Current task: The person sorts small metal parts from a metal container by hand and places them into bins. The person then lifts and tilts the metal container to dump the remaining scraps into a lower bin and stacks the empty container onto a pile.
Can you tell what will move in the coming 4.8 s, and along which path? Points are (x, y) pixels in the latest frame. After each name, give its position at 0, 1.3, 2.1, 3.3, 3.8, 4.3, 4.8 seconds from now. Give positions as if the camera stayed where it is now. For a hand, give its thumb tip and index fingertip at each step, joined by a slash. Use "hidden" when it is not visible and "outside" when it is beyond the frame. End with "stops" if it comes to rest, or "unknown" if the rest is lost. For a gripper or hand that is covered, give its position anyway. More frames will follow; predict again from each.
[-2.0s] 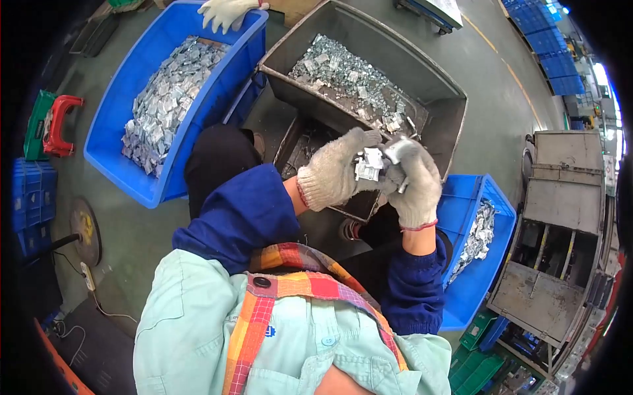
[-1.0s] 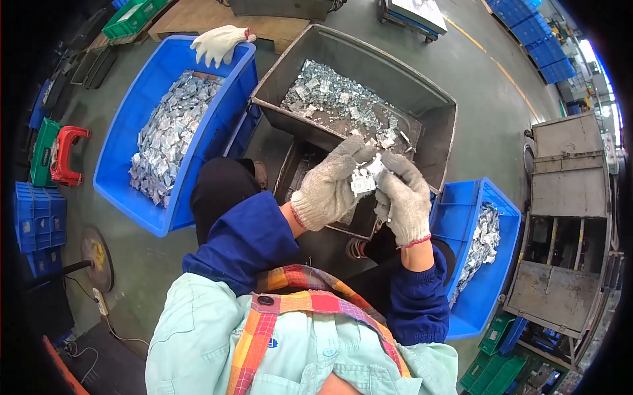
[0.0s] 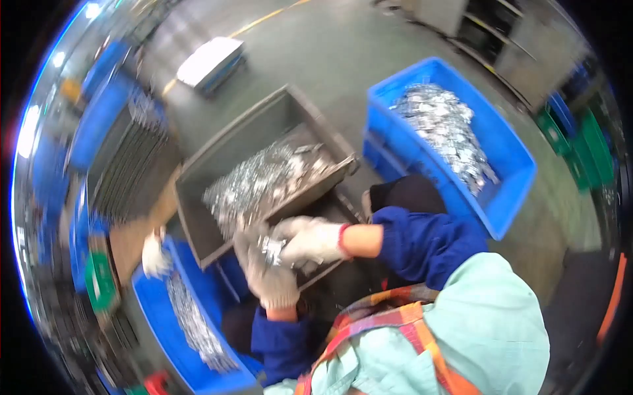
left hand: (254, 246)/(243, 228) (294, 225)/(307, 204) (183, 336)/(177, 339) (244, 215)/(230, 217) (227, 196)/(213, 186) (244, 188)/(234, 181) (252, 217)/(239, 226)
right hand: (281, 260)/(273, 250) (293, 210)/(290, 194) (285, 163)/(280, 149) (291, 247)/(289, 236) (292, 249)/(290, 242) (295, 247)/(292, 240) (302, 244)/(292, 233)

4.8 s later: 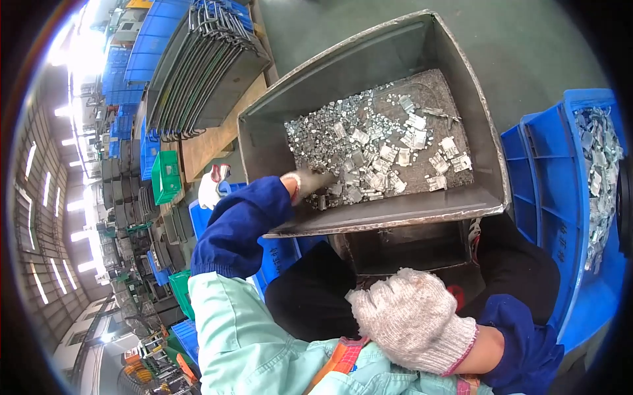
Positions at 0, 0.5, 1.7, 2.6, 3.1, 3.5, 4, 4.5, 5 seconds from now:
handful of small silver metal parts: hidden hidden hidden hidden hidden (410, 161) (374, 156) (328, 290) (332, 313)
left hand: (334, 181)/(317, 179) (375, 130)/(350, 114) (414, 170)/(373, 146) (428, 181)/(414, 144) (419, 183)/(412, 159) (412, 178)/(409, 153) (375, 134)/(376, 124) (288, 280)/(305, 268) (303, 308)/(318, 279)
right hand: (369, 326)/(366, 300) (364, 328)/(360, 304) (361, 336)/(365, 324) (365, 340)/(370, 325) (372, 341)/(377, 325) (373, 340)/(376, 324) (376, 333)/(381, 313) (365, 310)/(362, 282) (343, 329)/(331, 287)

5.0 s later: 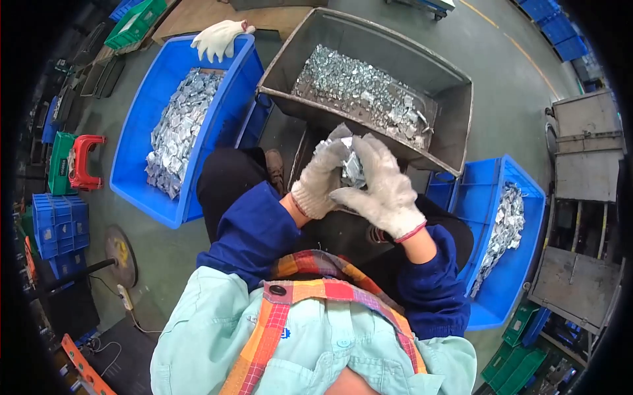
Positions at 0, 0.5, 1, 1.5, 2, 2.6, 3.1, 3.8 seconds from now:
handful of small silver metal parts: (351, 165) (348, 155) (364, 172) (348, 182) (359, 157) (356, 164) (359, 166) (354, 160)
left hand: (336, 143)/(353, 132) (317, 129)/(347, 123) (353, 155)/(376, 150) (335, 149)/(357, 144) (332, 127)/(367, 124) (345, 135)/(365, 125) (346, 135)/(370, 130) (327, 125)/(365, 123)
right hand: (338, 194)/(360, 143) (412, 139)/(396, 125) (386, 158)/(381, 139) (382, 169)/(373, 155) (464, 147)/(454, 133) (360, 163)/(371, 138) (369, 169)/(376, 144) (464, 133)/(439, 114)

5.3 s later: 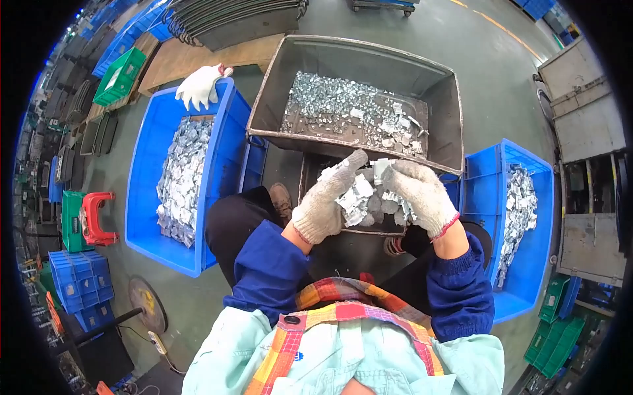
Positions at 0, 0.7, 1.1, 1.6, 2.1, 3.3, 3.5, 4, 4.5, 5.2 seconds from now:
handful of small silver metal parts: (355, 197) (359, 207) (360, 202) (361, 201) (365, 200) (360, 189) (355, 197) (362, 197) (365, 194) (360, 217)
left hand: (343, 167)/(365, 155) (351, 170)/(376, 176) (354, 177)/(369, 178) (347, 172)/(365, 178) (342, 167)/(375, 174) (339, 164)/(367, 169) (340, 165)/(364, 170) (355, 166)/(367, 165) (341, 156)/(374, 167) (344, 160)/(373, 166)
right hand: (390, 173)/(378, 172) (376, 181)/(370, 183) (392, 181)/(387, 172) (527, 166)/(541, 167) (382, 166)/(370, 166) (373, 167)/(370, 158) (372, 177)/(363, 160) (375, 173)/(367, 163) (535, 159)/(524, 158) (359, 190)/(356, 179)

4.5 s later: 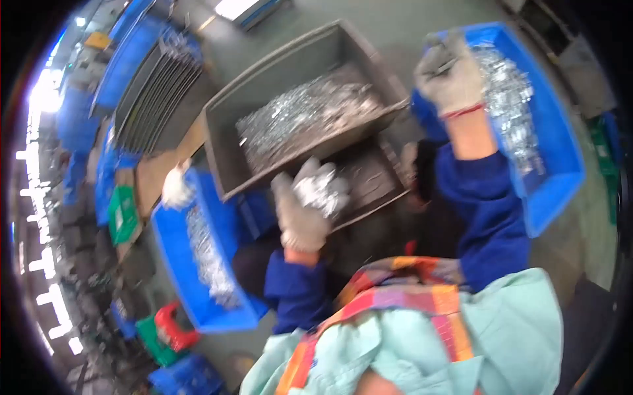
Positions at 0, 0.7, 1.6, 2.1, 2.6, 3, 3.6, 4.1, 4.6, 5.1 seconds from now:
handful of small silver metal parts: (319, 191) (330, 211) (313, 190) (311, 184) (315, 179) (313, 182) (323, 183) (325, 188) (320, 181) (311, 180)
left hand: (275, 177)/(313, 163) (281, 178)/(314, 162) (278, 170)/(304, 156) (300, 187)/(288, 159) (300, 177)/(296, 157) (299, 182)/(299, 155) (298, 171)/(327, 166) (296, 171)/(310, 155) (298, 173)/(311, 157) (290, 174)/(296, 158)
right hand: (452, 29)/(437, 39) (305, 194)/(301, 185) (307, 181)/(312, 170) (466, 31)/(453, 35) (332, 177)/(323, 166) (352, 111)/(348, 119) (335, 156)/(331, 143) (406, 56)/(404, 61) (342, 184)/(322, 167) (339, 149)/(337, 151)

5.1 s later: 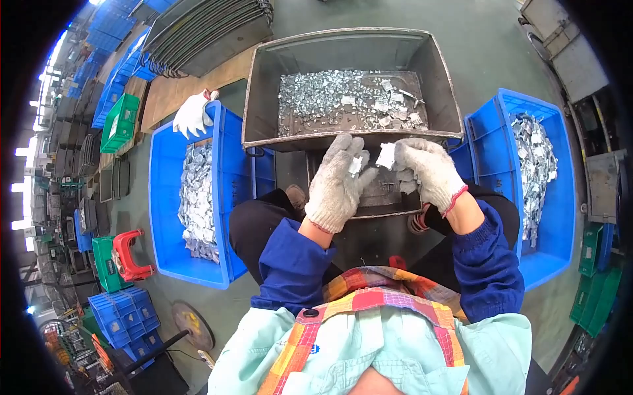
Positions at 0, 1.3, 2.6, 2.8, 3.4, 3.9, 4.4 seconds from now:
left hand: (341, 151)/(348, 138) (200, 165)/(206, 157) (385, 112)/(400, 103) (364, 128)/(384, 129) (356, 107)/(362, 96) (414, 120)/(407, 89) (386, 130)/(409, 110)
right hand: (399, 149)/(394, 149) (446, 81)/(448, 64) (392, 199)/(392, 191) (392, 200)/(393, 192) (398, 189)/(398, 181) (399, 192)/(397, 183) (392, 202)/(394, 200)

